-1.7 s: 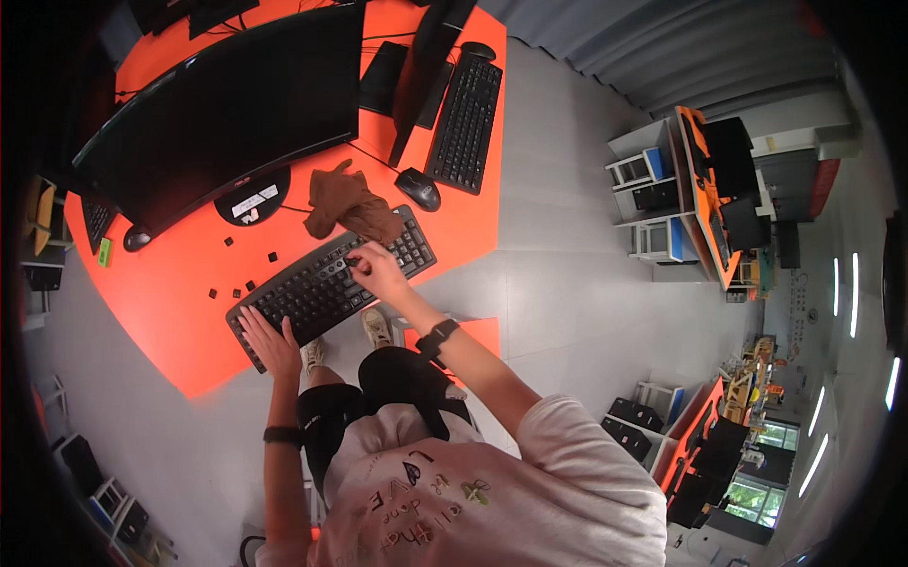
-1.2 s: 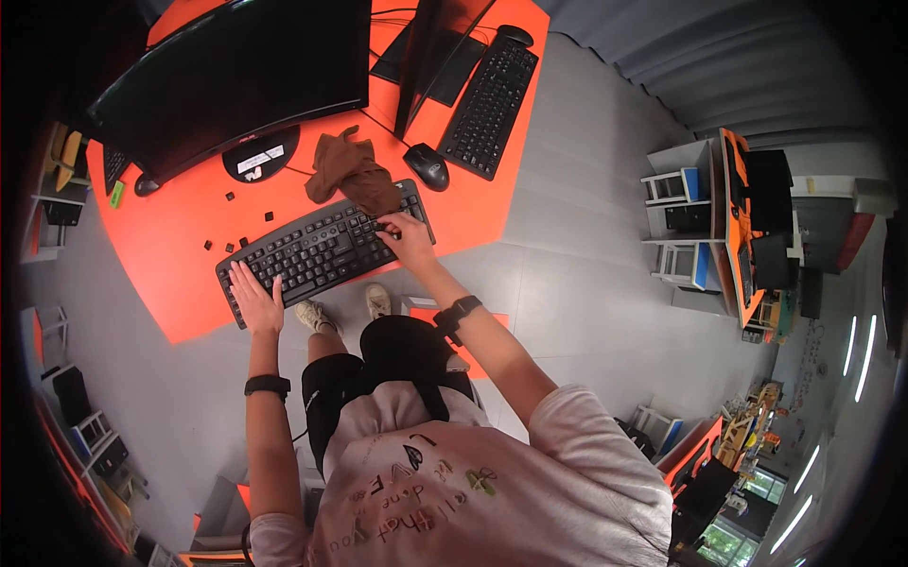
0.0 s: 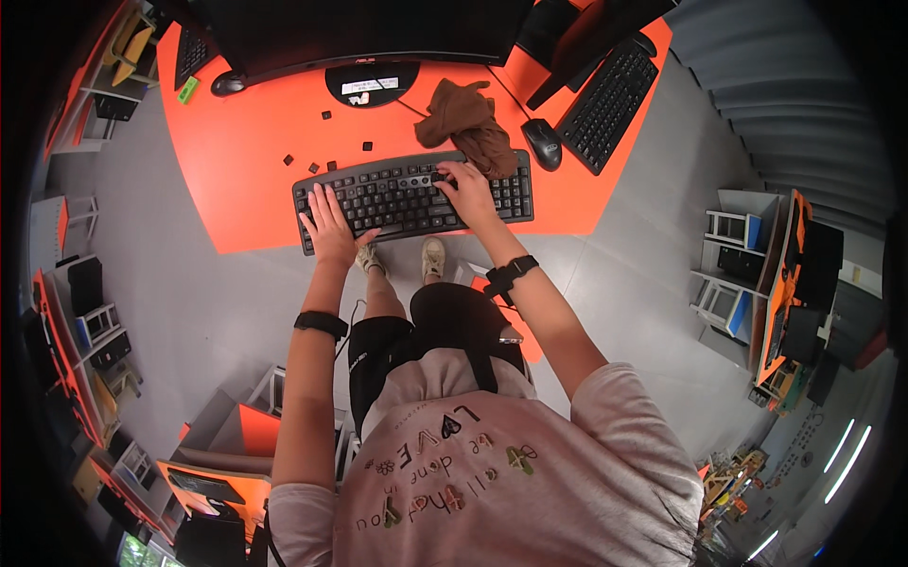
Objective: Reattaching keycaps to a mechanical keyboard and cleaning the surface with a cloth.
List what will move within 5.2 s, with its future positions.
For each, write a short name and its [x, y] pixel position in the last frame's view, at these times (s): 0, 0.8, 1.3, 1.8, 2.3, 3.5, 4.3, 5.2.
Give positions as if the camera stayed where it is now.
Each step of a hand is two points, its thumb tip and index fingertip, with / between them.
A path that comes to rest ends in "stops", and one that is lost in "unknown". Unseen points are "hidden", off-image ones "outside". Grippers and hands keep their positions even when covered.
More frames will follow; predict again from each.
black keycap: [437, 177] [431, 180] [431, 179] [430, 179] [432, 179] [452, 163] [414, 139] [411, 140]
black keycap: [288, 159] [288, 159] [288, 159] [288, 159] [288, 159] [294, 160] [294, 152] [366, 212]
right hand: [439, 181]/[440, 166] [434, 183]/[431, 173] [435, 183]/[433, 174] [433, 182]/[433, 172] [433, 180]/[434, 171] [450, 166]/[460, 156] [411, 141]/[414, 127] [369, 222]/[365, 201]

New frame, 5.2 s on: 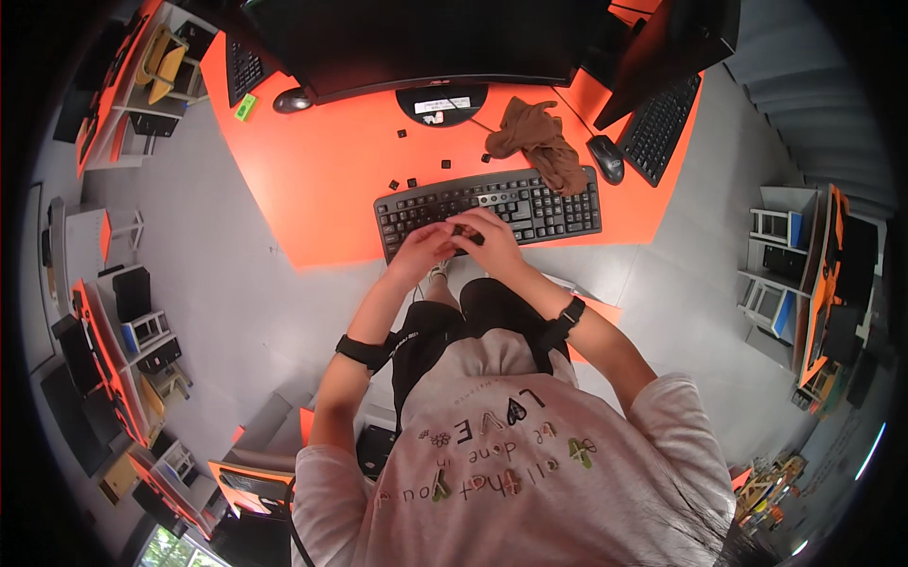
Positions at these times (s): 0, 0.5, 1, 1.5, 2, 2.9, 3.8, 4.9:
black keycap: [454, 230] [436, 226] [420, 223] [424, 210] [425, 213] [427, 211] [425, 202] hidden
black keycap: [393, 184] [393, 184] [393, 184] [393, 184] [393, 184] [393, 184] [393, 184] [441, 210]
left hand: [446, 224]/[454, 223] [452, 246]/[454, 245] [423, 219]/[432, 223] [405, 223]/[394, 222] [406, 223]/[392, 223] [402, 221]/[392, 223] [399, 220]/[389, 221] [439, 215]/[439, 202]
right hand: [455, 238]/[451, 219] [461, 258]/[444, 240] [431, 234]/[423, 212] [438, 210]/[436, 201] [441, 209]/[437, 203] [442, 210]/[437, 203] [442, 205]/[438, 205] [474, 219]/[473, 197]

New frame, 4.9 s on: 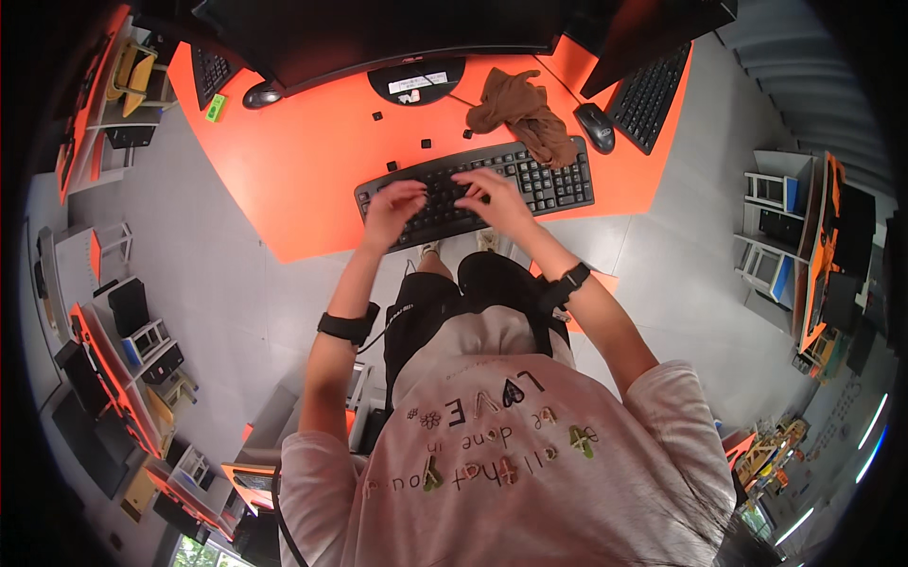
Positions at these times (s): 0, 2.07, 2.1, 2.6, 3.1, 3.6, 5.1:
black keycap: [424, 191] [451, 208] [449, 207] [470, 181] stops
left hand: [422, 197]/[422, 183] [443, 210]/[448, 202] [444, 209]/[449, 201] [462, 203]/[460, 189] [434, 216]/[435, 204] [434, 221]/[436, 208] [413, 221]/[407, 193]
right hand: [460, 198]/[456, 176] [458, 213]/[452, 200] [458, 212]/[452, 198] [473, 185]/[474, 171] [473, 177]/[474, 167] stops

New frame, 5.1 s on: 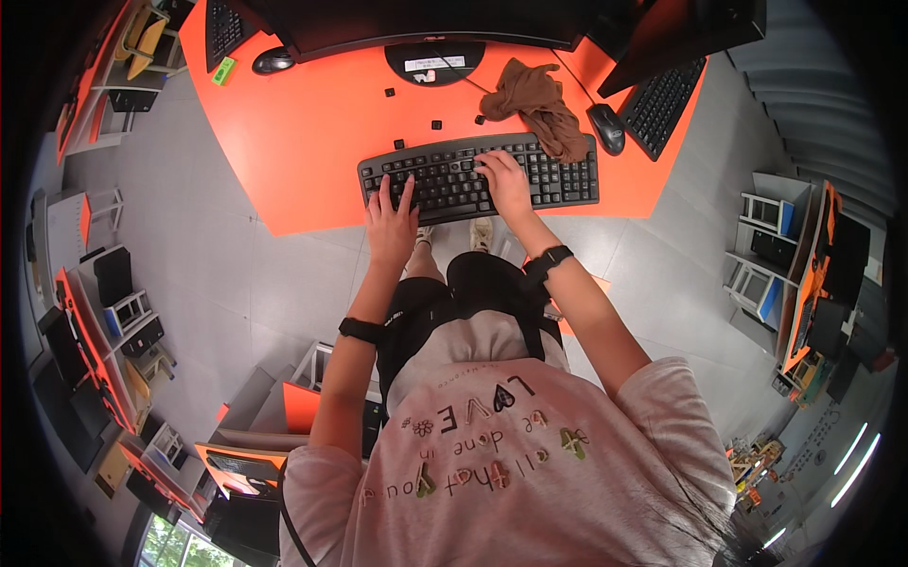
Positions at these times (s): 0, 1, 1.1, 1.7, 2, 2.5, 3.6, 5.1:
black keycap: [399, 143] [399, 143] [399, 143] [399, 143] [397, 145] hidden [464, 187] [502, 204]
left hand: [414, 204]/[411, 174] [431, 200]/[436, 167] [433, 200]/[438, 167] [436, 203]/[442, 169] [403, 150]/[397, 135] [403, 142]/[385, 137] [455, 189]/[461, 175] [487, 203]/[486, 191]
right hand: [480, 163]/[480, 154] [480, 162]/[480, 154] [480, 162]/[479, 154] [484, 168]/[478, 156] [489, 184]/[481, 157] [489, 188]/[480, 160] [469, 203]/[470, 182] [506, 213]/[507, 195]

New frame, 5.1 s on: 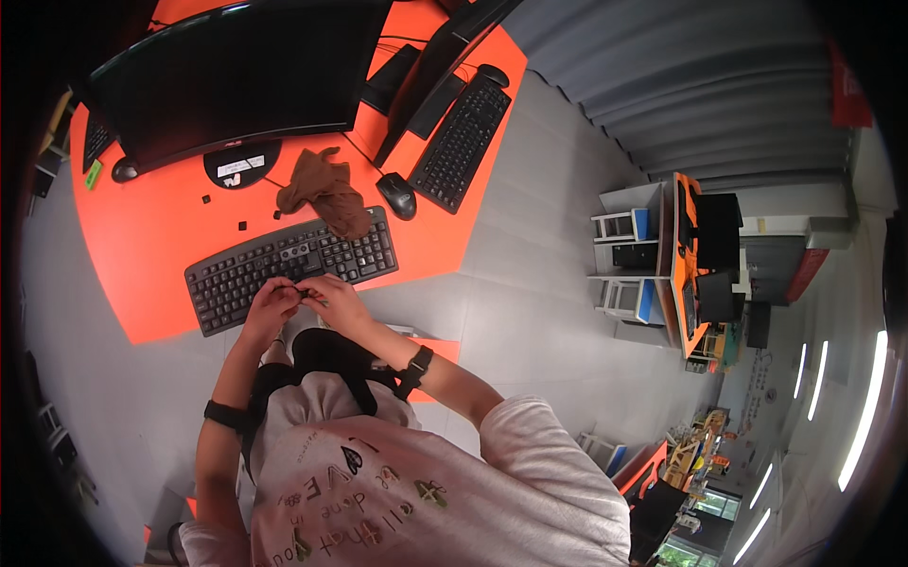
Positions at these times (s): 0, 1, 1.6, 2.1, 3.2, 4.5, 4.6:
black keycap: [299, 291] [301, 300] [296, 285] [299, 247] [296, 254] hidden hidden
left hand: [291, 293]/[289, 282] [292, 301]/[293, 288] [289, 286]/[291, 281] [278, 269]/[283, 263] [263, 533]/[268, 538] [284, 525]/[292, 526] [293, 531]/[302, 532]
right hand: [305, 298]/[302, 282] [304, 310]/[296, 293] [298, 292]/[293, 272] [300, 253]/[302, 231] [300, 253]/[296, 246] [306, 248]/[301, 239] [307, 248]/[302, 239]

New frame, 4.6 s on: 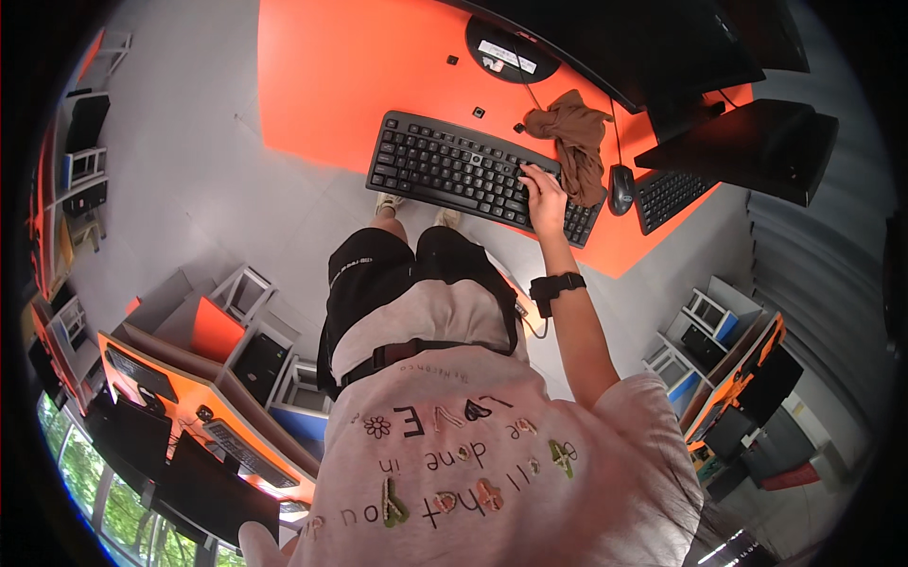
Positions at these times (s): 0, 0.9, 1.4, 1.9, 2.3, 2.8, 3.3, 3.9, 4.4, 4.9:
black keycap: [451, 60] [451, 60] [451, 60] [454, 71] [451, 144] [419, 172] [463, 178] [521, 237] [536, 213] [550, 192]
left hand: [320, 403]/[324, 405] [286, 266]/[290, 279] [431, 81]/[432, 56] [449, 74]/[443, 65] [440, 135]/[445, 130] [406, 159]/[408, 155] [446, 167]/[448, 158] [503, 228]/[504, 220] [522, 181]/[521, 165] [525, 175]/[520, 161]
right hand: [524, 174]/[525, 164] [532, 188]/[517, 166] [526, 196]/[518, 171] [528, 204]/[534, 180] [547, 164]/[553, 147] [492, 120]/[495, 104] [486, 167]/[484, 154] [512, 240]/[519, 224] [540, 191]/[548, 181] [538, 189]/[546, 181]

